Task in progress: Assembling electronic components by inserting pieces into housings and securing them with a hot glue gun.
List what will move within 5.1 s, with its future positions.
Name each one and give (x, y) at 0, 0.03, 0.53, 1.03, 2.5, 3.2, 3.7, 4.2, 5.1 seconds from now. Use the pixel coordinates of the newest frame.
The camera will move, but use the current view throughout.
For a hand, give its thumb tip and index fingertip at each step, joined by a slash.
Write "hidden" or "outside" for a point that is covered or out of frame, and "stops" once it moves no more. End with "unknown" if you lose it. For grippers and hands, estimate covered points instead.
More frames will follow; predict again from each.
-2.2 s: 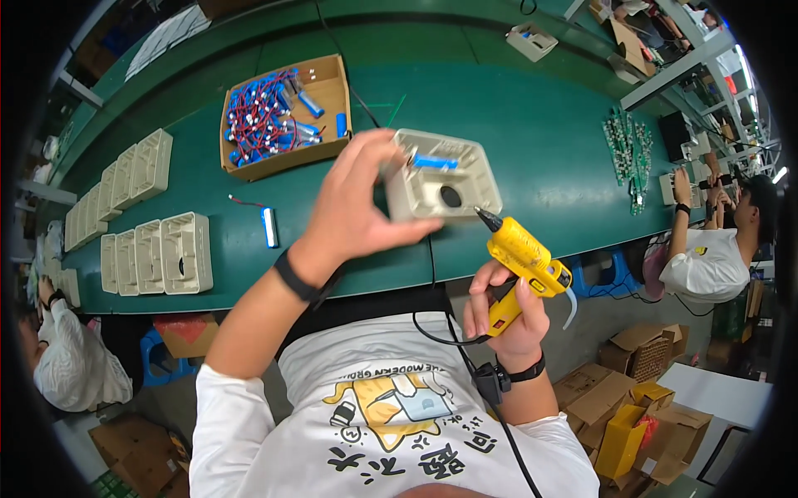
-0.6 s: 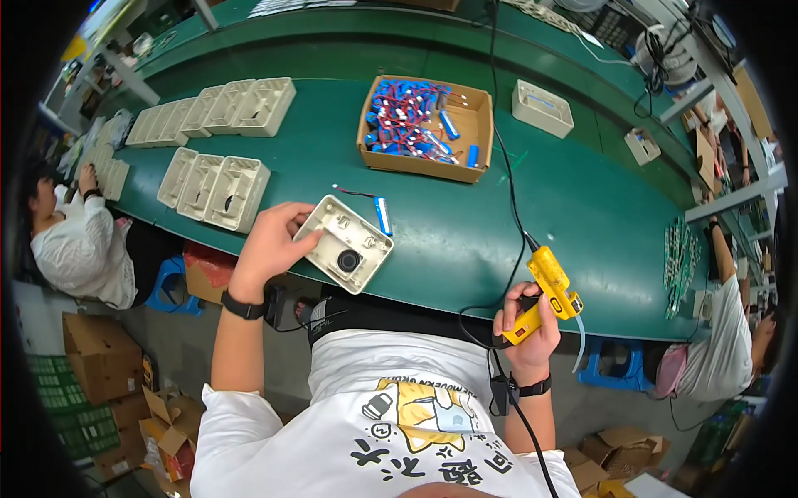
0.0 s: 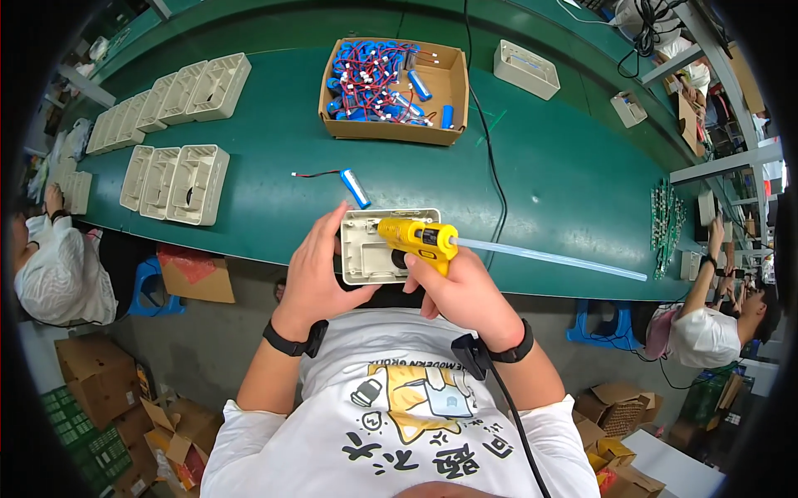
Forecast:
yellow hot glue gun: (418, 239) (416, 237) (431, 235) (467, 256) (478, 262) (463, 271) (467, 267) (457, 285) (460, 299)
beige plastic housing: (387, 247) (387, 247) (385, 249) (407, 258) (405, 255) (401, 254) (402, 253) (415, 268) (419, 269)
blue battery with wire lead: (355, 189) (355, 189) (355, 189) (355, 189) (407, 234) (403, 232) (403, 232) (413, 244) (419, 244)
left hand: (375, 280)/(347, 201) (375, 280)/(347, 202) (375, 286)/(344, 210) (394, 301)/(372, 228) (389, 248)/(392, 241) (380, 279)/(391, 245) (380, 291)/(394, 241) (392, 303)/(392, 265) (400, 303)/(401, 268)
right hand: (406, 259)/(402, 262) (404, 257)/(401, 262) (421, 258)/(415, 263) (454, 272)/(444, 268) (465, 277)/(456, 265) (446, 281)/(446, 277) (450, 282)/(450, 270) (441, 305)/(436, 299) (443, 317)/(436, 309)

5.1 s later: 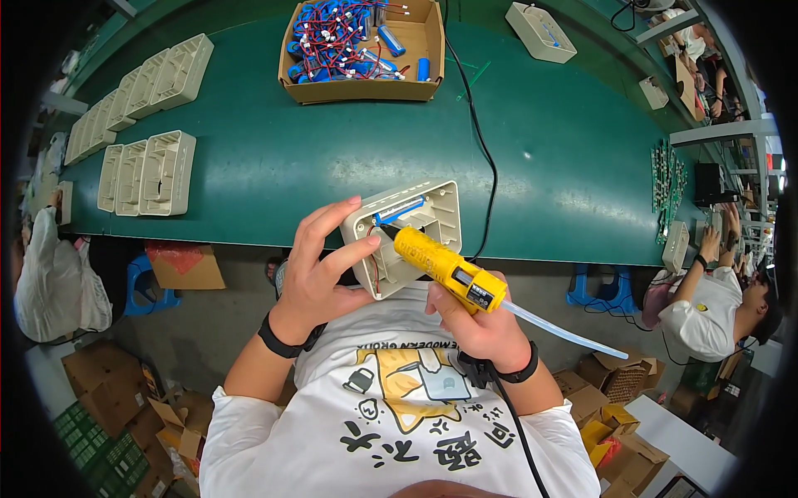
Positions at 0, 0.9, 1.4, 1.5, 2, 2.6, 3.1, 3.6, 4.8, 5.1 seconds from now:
yellow hot glue gun: (449, 269) (541, 258) (566, 273) (568, 266) (579, 204) (572, 191) (568, 188) (566, 194) (459, 211) (431, 194)
beige plastic housing: (401, 238) (514, 182) (552, 50) (527, 26) (569, 26) stops
beige plastic housing: (131, 177) (131, 177) (131, 177) (131, 177) (131, 177) (131, 188) (362, 234) (406, 220) stops
beige plastic housing: (166, 173) (166, 173) (166, 173) (166, 173) (166, 173) (171, 170) (361, 151) (407, 132) stops
blue battery with wire lead: (399, 209) (525, 162) (548, 38) (521, 15) (558, 16) stops
left hand: (384, 275)/(378, 238) (464, 222)/(449, 155) (527, 64)/(514, 28) (508, 44)/(495, 12) (245, 154)/(232, 134) (147, 180)/(152, 170) (354, 205)/(341, 193) (394, 45)/(394, 42) (421, 66)/(414, 57) (426, 7)/outside
right hand: (430, 289)/(423, 281) (535, 286)/(502, 289) (558, 294)/(535, 289) (561, 283)/(540, 277) (568, 217)/(549, 212) (567, 201)/(548, 195) (566, 199)/(548, 192) (563, 203)/(546, 196) (456, 233)/(444, 230) (423, 222)/(430, 218)

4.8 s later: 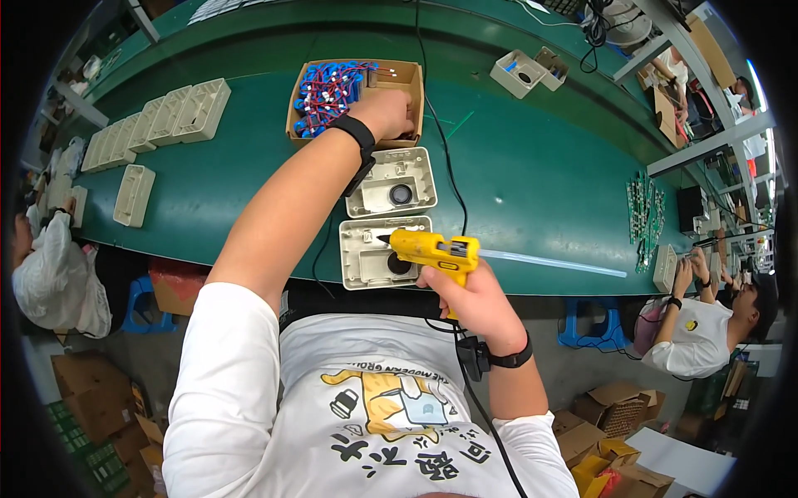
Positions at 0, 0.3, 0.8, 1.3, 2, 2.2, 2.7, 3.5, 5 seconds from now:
yellow hot glue gun: (434, 250) (410, 236) (408, 241) (442, 266) (435, 273) (443, 273) (450, 277) (445, 281) (441, 282)
blue battery with wire lead: hidden (393, 63) (277, 182) (267, 205) (367, 241) (384, 241) (396, 243) stops
blue battery with wire lead: hidden (406, 81) (298, 186) (288, 196) stops
left hand: (407, 123)/(402, 115) (407, 72)/(405, 61) (300, 178)/(299, 153) (276, 205)/(266, 186) (361, 249)/(365, 231) (373, 253)/(375, 238) (379, 254)/(382, 244) (377, 249)/(369, 243) (392, 275)/(388, 237)
right hand: (429, 268)/(422, 267) (402, 259)/(409, 257) (404, 262)/(411, 260) (431, 282)/(434, 277) (429, 291)/(434, 291) (434, 289)/(438, 289) (438, 293)/(441, 291) (433, 299)/(438, 297) (429, 297)/(429, 292)

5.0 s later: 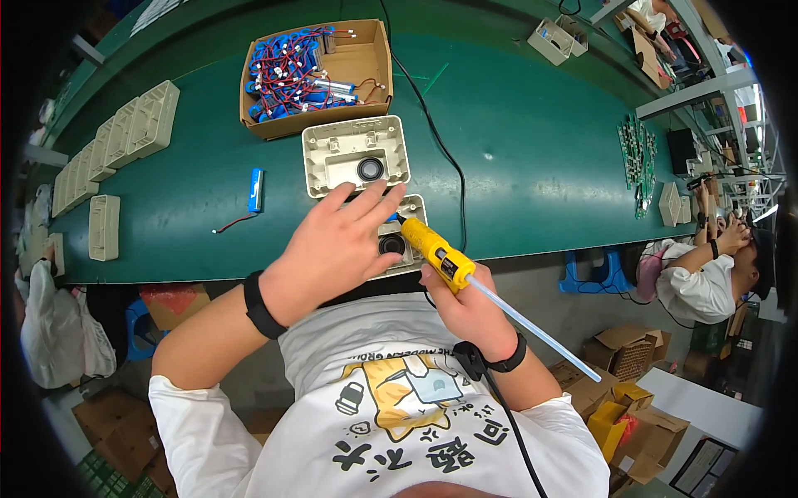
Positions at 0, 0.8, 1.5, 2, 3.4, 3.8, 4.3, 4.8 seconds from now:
yellow hot glue gun: (438, 254) (432, 257) (431, 267) (429, 285) (546, 251) (544, 264) (518, 235) (401, 214)
beige plastic housing: (378, 240) (369, 248) (366, 249) (375, 260) (432, 226) (486, 76) (477, 12) (477, 12)
beige plastic housing: (355, 156) (355, 156) (355, 156) (355, 156) (355, 156) (355, 156) (355, 156) (357, 211)
blue battery with wire lead: (384, 218) (365, 222) (358, 227) (371, 239) (434, 198) (478, 64) (469, 5) (469, 5)
left hand: (383, 254)/(373, 213) (347, 289)/(358, 237) (352, 295)/(349, 247) (366, 301)/(370, 278) (392, 270)/(369, 229) (462, 97)/(451, 62) (338, 213)/(330, 181) (355, 252)/(305, 187)
right hand: (427, 272)/(426, 266) (421, 276)/(419, 273) (419, 286)/(415, 279) (414, 307)/(411, 294) (543, 274)/(516, 273) (545, 282)/(519, 287) (514, 250)/(493, 254) (387, 240)/(382, 233)

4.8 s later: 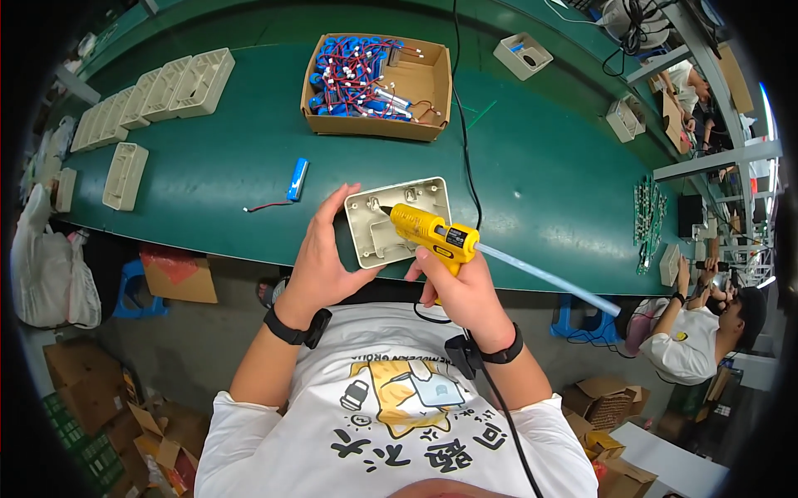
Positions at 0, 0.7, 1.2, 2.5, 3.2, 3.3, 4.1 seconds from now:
yellow hot glue gun: (434, 233) (444, 238) (477, 253) (472, 246) (469, 248) stops
beige plastic housing: (398, 222) (413, 233) (425, 242) (405, 234) stops
blue battery with wire lead: (298, 179) (298, 179) (298, 179) (393, 215) (405, 215) stops
right hand: (418, 254)/(411, 247) (429, 255)/(420, 248) (455, 263)/(449, 256) (458, 259)/(447, 244) (451, 259)/(444, 244) (451, 260)/(444, 245) (451, 253)/(449, 250)

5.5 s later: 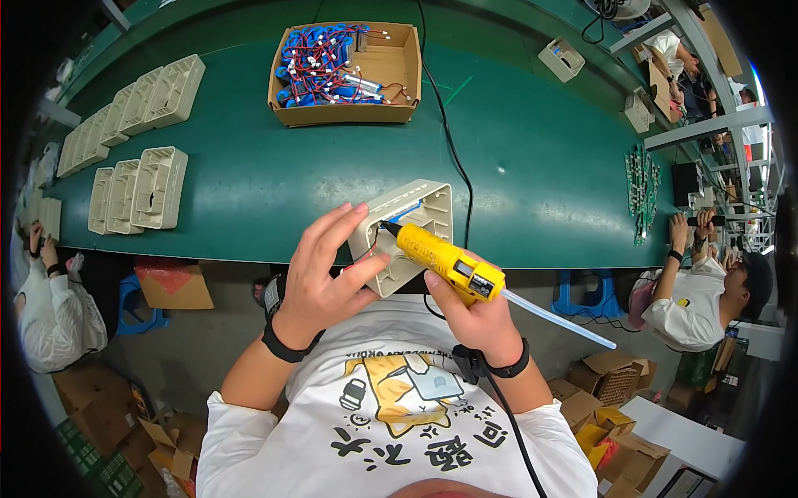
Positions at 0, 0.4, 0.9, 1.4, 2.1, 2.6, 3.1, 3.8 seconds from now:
yellow hot glue gun: (450, 263) (451, 262) (458, 256) (557, 259) (539, 241) (548, 202) stops
beige plastic housing: (401, 237) (401, 236) (402, 234) (508, 165) (516, 48) stops
beige plastic housing: (160, 188) (160, 188) (160, 188) (160, 188) (160, 188) (160, 188) (164, 190) (375, 171)
beige plastic housing: (125, 197) (125, 197) (125, 197) (125, 197) (125, 197) (125, 197) (129, 198) (369, 249)
blue battery with wire lead: (401, 212) (401, 212) (398, 211) (499, 149) (525, 50) stops
left hand: (376, 275)/(382, 256) (374, 274)/(381, 255) (372, 271)/(381, 252) (485, 206)/(471, 151) outside outside (136, 199)/(143, 189) (359, 213)/(371, 202)
right hand: (424, 281)/(428, 273) (429, 277)/(431, 269) (433, 275)/(435, 265) (557, 283)/(528, 287) (534, 257)/(514, 257) (544, 216)/(524, 211) (550, 209)/(533, 205) (551, 210)/(531, 204)

